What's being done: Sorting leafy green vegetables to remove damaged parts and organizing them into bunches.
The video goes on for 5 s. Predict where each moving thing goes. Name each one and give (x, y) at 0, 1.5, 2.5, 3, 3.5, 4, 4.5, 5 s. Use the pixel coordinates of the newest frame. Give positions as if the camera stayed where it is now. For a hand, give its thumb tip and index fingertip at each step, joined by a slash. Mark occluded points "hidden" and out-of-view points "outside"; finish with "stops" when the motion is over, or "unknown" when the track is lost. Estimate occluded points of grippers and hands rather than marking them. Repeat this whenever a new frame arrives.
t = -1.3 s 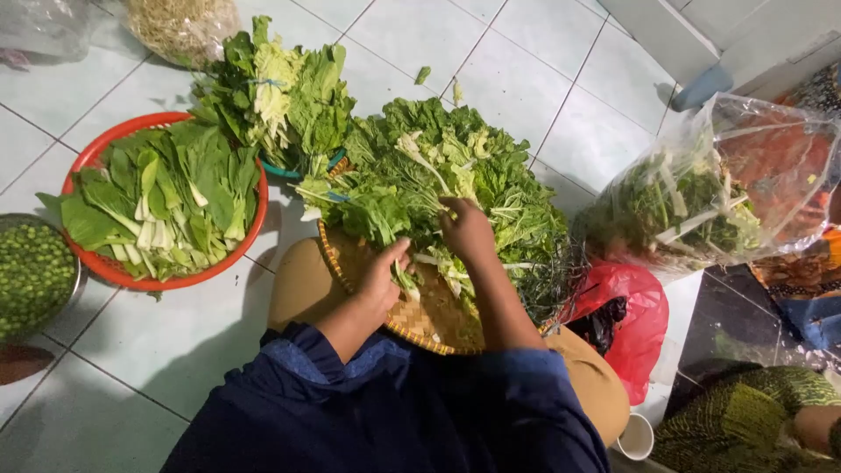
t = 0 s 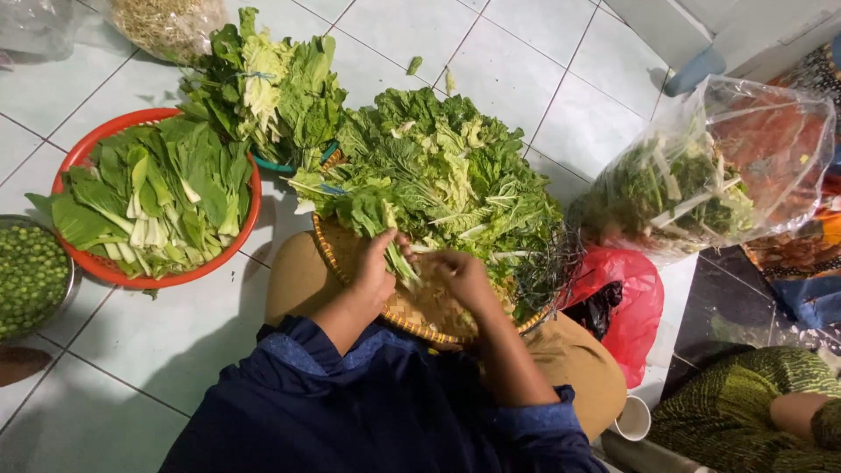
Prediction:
bunch of leafy greens: (376, 219) (373, 216) (373, 220) (360, 222) (391, 220) (439, 228) (476, 242) (389, 198)
left hand: (390, 231)/(400, 241) (394, 230)/(402, 241) (391, 232)/(390, 248) (379, 234)/(381, 246) (404, 244)/(416, 252) (443, 273)/(437, 261) (442, 287)/(434, 247) (409, 237)/(399, 229)
right hand: (434, 271)/(424, 259) (469, 268)/(462, 263) (444, 283)/(448, 238) (485, 209)/(501, 169) (437, 251)/(444, 244) (423, 277)/(421, 273) (445, 255)/(446, 270) (433, 274)/(442, 269)

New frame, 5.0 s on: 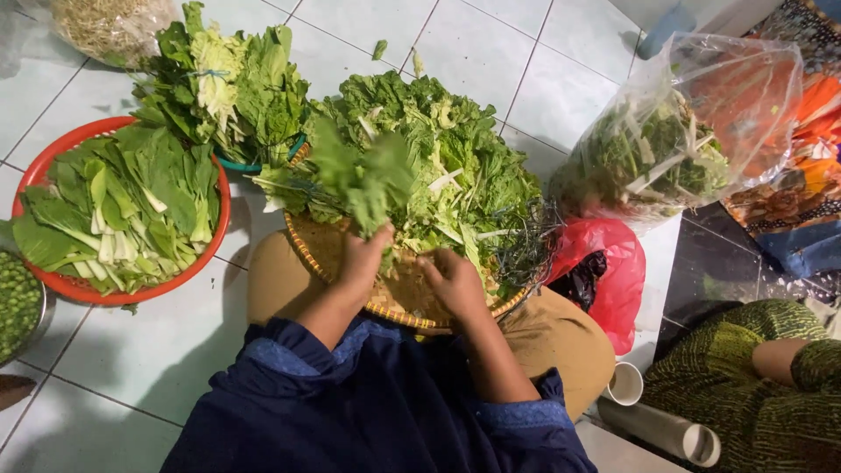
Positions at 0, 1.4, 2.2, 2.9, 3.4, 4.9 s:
bunch of leafy greens: (367, 188) (375, 197) (413, 170) (391, 213) (401, 236) (453, 240)
thin twist tie: hidden (540, 236) (528, 280) (472, 242) (425, 267) (428, 283)
left hand: (390, 226)/(380, 219) (395, 248)/(392, 243) (426, 223)/(449, 204) (406, 237)/(412, 227) (418, 280)/(424, 274) (408, 246)/(412, 234)
right hand: (415, 262)/(426, 256) (551, 216)/(554, 213) (538, 232)/(531, 233) (485, 233)/(478, 251) (433, 250)/(428, 256) (440, 304)/(442, 301)

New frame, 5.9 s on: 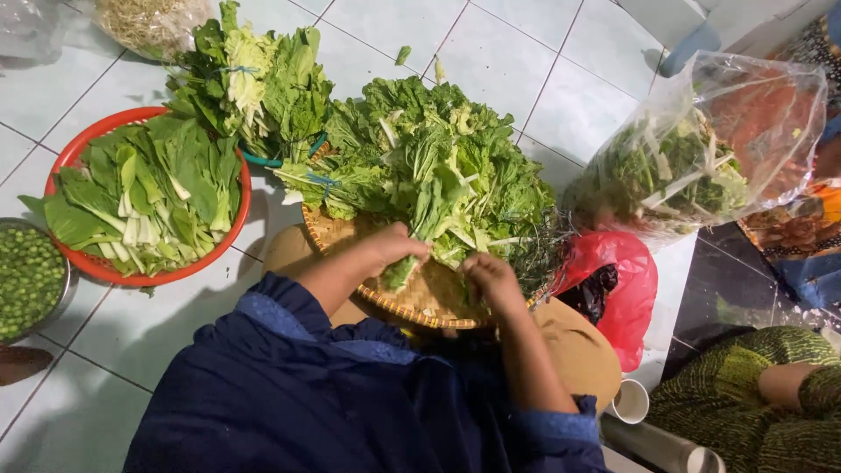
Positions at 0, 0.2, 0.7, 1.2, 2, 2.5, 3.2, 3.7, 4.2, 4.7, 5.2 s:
bunch of leafy greens: (427, 221) (452, 237) (438, 277) (420, 278) (450, 281) (453, 277) (445, 278) (449, 281) (449, 275) (449, 279) (446, 283)
left hand: (429, 267)/(415, 258) (417, 265)/(412, 232) (412, 306)/(412, 293) (418, 239)/(407, 249) (431, 250)/(432, 248) (437, 249)/(436, 250) (433, 253)/(431, 252) (432, 257)/(430, 255) (426, 254)/(421, 259) (439, 254)/(437, 259) (437, 266)/(437, 258)
right hand: (468, 265)/(465, 269) (441, 295)/(439, 287) (432, 283)/(438, 281) (429, 284)/(435, 280) (446, 254)/(452, 251) (446, 242)/(448, 244) (445, 268)/(449, 253) (450, 262)/(450, 259) (460, 254)/(454, 256) (456, 260)/(450, 263) (451, 259)/(449, 257)

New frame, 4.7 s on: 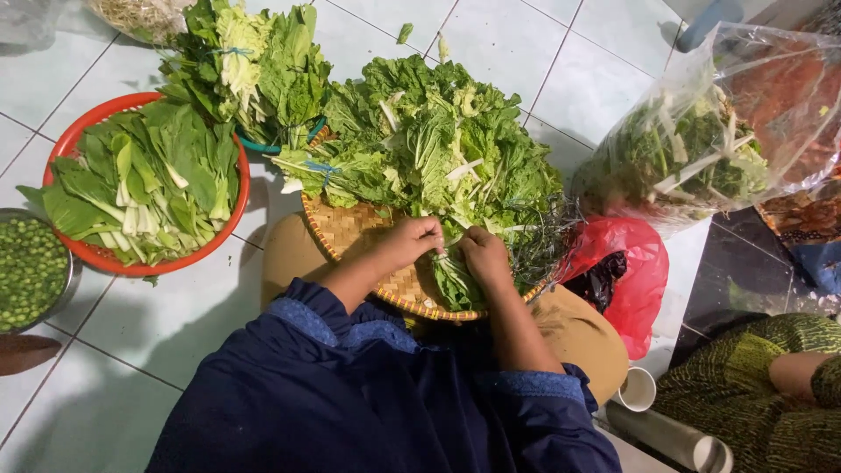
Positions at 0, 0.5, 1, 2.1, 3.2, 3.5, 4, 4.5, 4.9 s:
left hand: (442, 241)/(439, 246) (440, 253)/(441, 245) (438, 242)/(439, 239) (436, 237)/(435, 234) (428, 247)/(429, 251) (427, 247)/(427, 246) (424, 243)/(427, 247) (421, 247)/(428, 245) (414, 246)/(452, 232)
right hand: (459, 247)/(454, 250) (454, 247)/(452, 244) (441, 253)/(438, 244) (440, 241)/(440, 243) (437, 248)/(438, 247) (436, 249)/(438, 248) (437, 251)/(438, 249) (444, 249)/(445, 249) (463, 238)/(463, 225)

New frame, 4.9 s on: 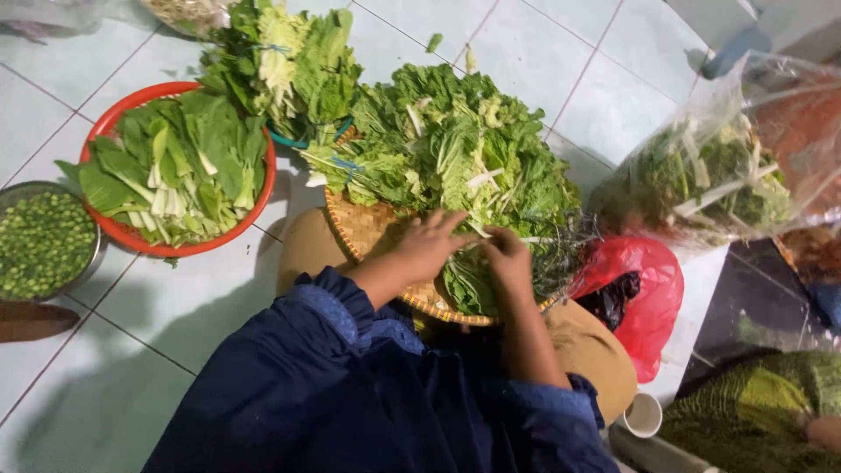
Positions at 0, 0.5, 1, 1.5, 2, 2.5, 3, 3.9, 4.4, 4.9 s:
bunch of leafy greens: (467, 269) (462, 184) (382, 118) stops
bunch of thin-stemmed greens: hidden hidden (457, 155) (457, 155) (457, 155) (466, 207) (452, 181) (476, 208) (481, 205) (431, 177)
left hand: (433, 250)/(470, 239) (400, 176)/(418, 158) (370, 164)/(369, 128) (433, 200)/(429, 199) (422, 182)/(426, 184) (440, 163)/(443, 192) (437, 173)/(433, 189) (453, 205)/(470, 210) (453, 198)/(456, 188) (423, 160)/(442, 157)
right hand: (481, 247)/(481, 233) (582, 282)/(588, 273) (548, 272)/(552, 260) (542, 275)/(545, 264) (440, 215)/(436, 195) (491, 226)/(484, 206) (475, 223)/(468, 221) (473, 227)/(485, 210) (481, 217)/(503, 208) (489, 232)/(485, 228)

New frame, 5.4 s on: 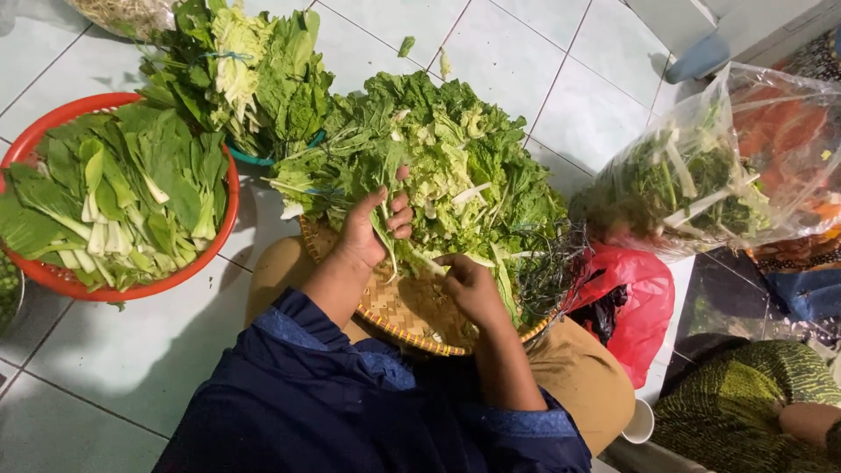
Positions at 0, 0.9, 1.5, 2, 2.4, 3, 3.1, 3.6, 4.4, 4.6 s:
bunch of thin-stemmed greens: (378, 191) (415, 231) (371, 194) (358, 189) (359, 189) (366, 190) (363, 189) (384, 197) (370, 190) (367, 188)
left hand: (384, 188)/(404, 172) (439, 245)/(395, 230) (393, 203)/(391, 209) (380, 195)/(383, 199) (380, 193)/(384, 200) (389, 197)/(390, 205) (388, 198)/(390, 207) (429, 198)/(426, 213) (393, 202)/(401, 209) (393, 197)/(403, 203)
right hand: (444, 282)/(434, 265) (429, 255)/(444, 229) (474, 206)/(477, 190) (441, 236)/(446, 227) (471, 217)/(492, 193) (413, 242)/(439, 241) (430, 241)/(442, 241) (411, 242)/(408, 231) (426, 210)/(432, 196) (449, 199)/(463, 183)

